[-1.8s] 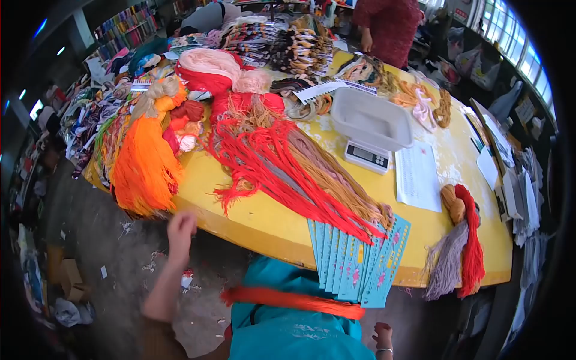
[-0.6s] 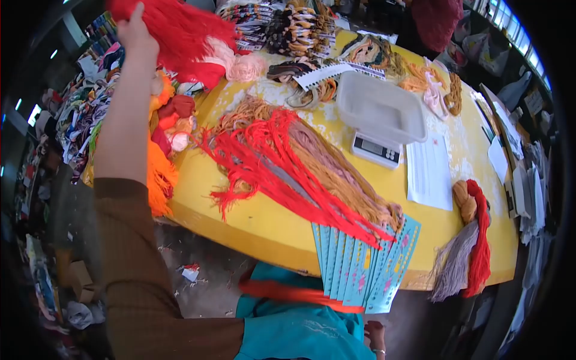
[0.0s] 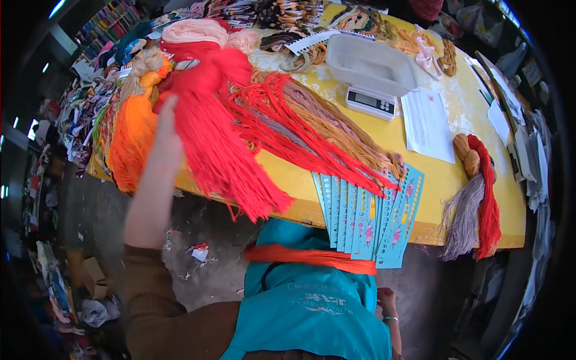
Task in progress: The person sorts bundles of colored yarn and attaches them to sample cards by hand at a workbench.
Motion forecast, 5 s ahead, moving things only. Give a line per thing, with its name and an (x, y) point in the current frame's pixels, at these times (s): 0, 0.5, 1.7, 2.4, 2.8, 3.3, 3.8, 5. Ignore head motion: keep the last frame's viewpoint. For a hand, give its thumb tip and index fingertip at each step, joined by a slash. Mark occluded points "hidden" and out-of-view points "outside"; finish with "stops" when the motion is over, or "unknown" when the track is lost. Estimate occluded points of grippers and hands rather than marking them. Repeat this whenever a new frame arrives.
large red yarn skein: (212, 117) (245, 149) (209, 195) (200, 210) (178, 205) (177, 203) (167, 206) (79, 241)
left hand: (181, 96)/(193, 91) (215, 136)/(215, 134) (197, 208)/(191, 174) (190, 198)/(187, 177) (162, 194)/(170, 166) (150, 199)/(164, 174) (125, 186)/(134, 186) (71, 261)/(88, 248)
right hand: (379, 290)/(377, 289) (380, 292)/(378, 291) (231, 219)/(232, 171) (222, 202)/(203, 179) (219, 199)/(208, 182) (210, 192)/(195, 159) (214, 188)/(199, 169) (155, 170)/(160, 159)

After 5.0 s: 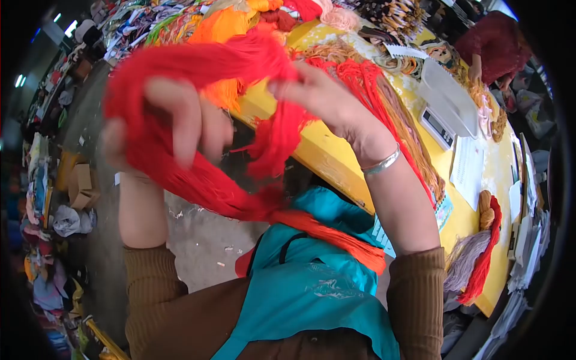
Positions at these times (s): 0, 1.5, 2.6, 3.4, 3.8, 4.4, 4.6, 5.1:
large red yarn skein: (157, 99) (332, 168) (333, 163) (332, 162) (333, 162) (323, 165) (323, 157) (358, 167)
left hand: (116, 126)/(186, 112) (337, 146)/(344, 136) (345, 151)/(347, 150) (344, 151)/(346, 150) (344, 152)/(346, 150) (317, 133)/(330, 138) (322, 131)/(339, 132) (379, 156)/(394, 157)
right hand: (281, 80)/(278, 74) (472, 246)/(476, 233) (458, 162)/(464, 155) (462, 154)/(467, 153) (462, 154)/(467, 154) (465, 158)/(469, 155) (457, 159)/(456, 155) (389, 172)/(385, 169)

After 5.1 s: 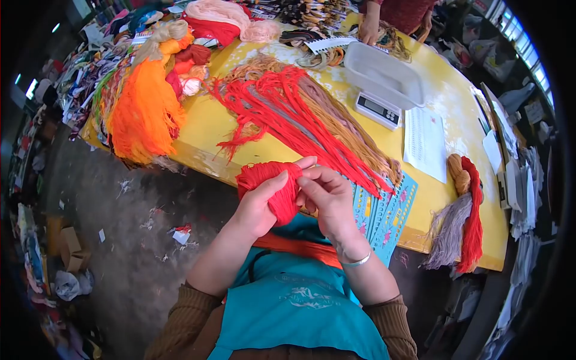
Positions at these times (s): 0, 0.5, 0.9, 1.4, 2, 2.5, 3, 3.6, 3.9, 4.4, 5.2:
large red yarn skein: (268, 184) (274, 190) (279, 190) (282, 192) (284, 193) (285, 194) (283, 195) (283, 193) (284, 193) (283, 193) (278, 191)
left hand: (281, 170)/(310, 162) (304, 191)/(307, 174) (309, 194)/(313, 176) (312, 195)/(313, 177) (309, 199)/(316, 181) (301, 185)/(320, 183) (301, 187)/(318, 185) (307, 199)/(313, 185) (306, 198)/(312, 184) (304, 199)/(310, 184) (295, 197)/(308, 181)
right hand: (304, 180)/(300, 178) (324, 193)/(322, 194) (327, 198)/(323, 201) (329, 199)/(328, 201) (326, 199)/(326, 201) (325, 198)/(324, 196) (318, 199)/(319, 201) (317, 201)/(320, 202) (319, 201)/(321, 201) (317, 201)/(319, 202) (318, 201)/(313, 204)

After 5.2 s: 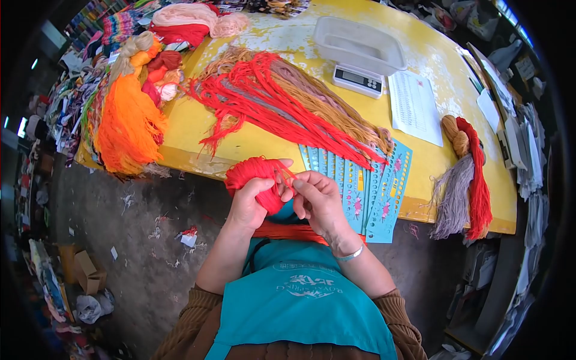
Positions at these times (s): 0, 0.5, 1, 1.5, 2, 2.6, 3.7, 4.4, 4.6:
large red yarn skein: (255, 176) (254, 176) (254, 176) (254, 177) (228, 190) (166, 208) (262, 164) stops
thin bunch of red yarn strands: hidden hidden hidden hidden (284, 175) (443, 153) (378, 156) (382, 162) (381, 162)
teal perforated sample card: (304, 157) (304, 157) (304, 157) (304, 157) (304, 157) (304, 157) (304, 157) (315, 178) (306, 180)
left hand: (272, 180)/(285, 162) (279, 178)/(285, 161) (277, 178)/(285, 162) (279, 180)/(286, 163) (206, 176)/(217, 187) (88, 200)/(91, 205) (294, 146)/(297, 148) (302, 152)/(302, 150) (294, 154)/(294, 149)
right hand: (298, 181)/(292, 184) (294, 184)/(287, 188) (299, 181)/(293, 187) (295, 183)/(295, 186) (307, 169)/(301, 174) (528, 133)/(524, 129) (312, 147)/(310, 142) (313, 138)/(313, 138) (309, 143)/(309, 141)

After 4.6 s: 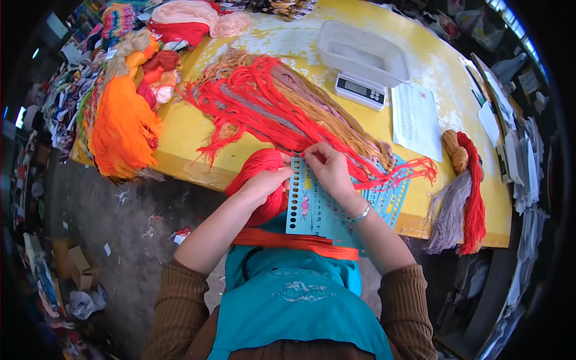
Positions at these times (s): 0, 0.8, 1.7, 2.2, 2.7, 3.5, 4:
large red yarn skein: (258, 175) (258, 171) (251, 171) (258, 170) (186, 143) (252, 183) (249, 183)
thin bunch of red yarn strands: (380, 181) (380, 180) (370, 180) (366, 179) (248, 132) (243, 137) (243, 137)
teal perforated sample card: (303, 196) (302, 197) (299, 199) (300, 197) (301, 196) (300, 219) (300, 219)
left hand: (292, 168)/(292, 162) (289, 160)/(291, 168) (286, 155)/(291, 169) (290, 157)/(288, 161) (175, 83)/(178, 86) (263, 159)/(297, 152) (284, 175)/(290, 161)
right hand: (308, 158)/(308, 155) (301, 162)/(303, 159) (292, 159)/(303, 157) (294, 158)/(299, 154) (301, 169)/(303, 157) (284, 176)/(282, 174) (302, 180)/(300, 182)

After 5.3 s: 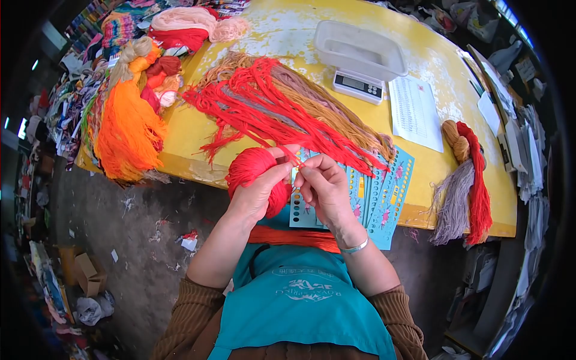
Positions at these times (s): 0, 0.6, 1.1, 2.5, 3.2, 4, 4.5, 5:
large red yarn skein: (255, 173) (255, 172) (253, 172) (261, 176) (261, 177) (251, 176) (178, 194) (131, 207)
thin bunch of red yarn strands: hidden hidden hidden hidden hidden (290, 191) (360, 169) (452, 164)
left hand: (288, 165)/(294, 149) (289, 167)/(294, 149) (283, 164)/(295, 158) (279, 166)/(301, 153) (281, 169)/(301, 155) (271, 175)/(289, 164) (106, 179)/(107, 185) (129, 174)/(143, 144)
right hand: (306, 167)/(305, 167) (304, 170)/(305, 170) (307, 165)/(304, 171) (300, 169)/(301, 170) (306, 168)/(308, 170) (302, 176)/(302, 179) (473, 122)/(472, 130) (470, 134)/(468, 120)

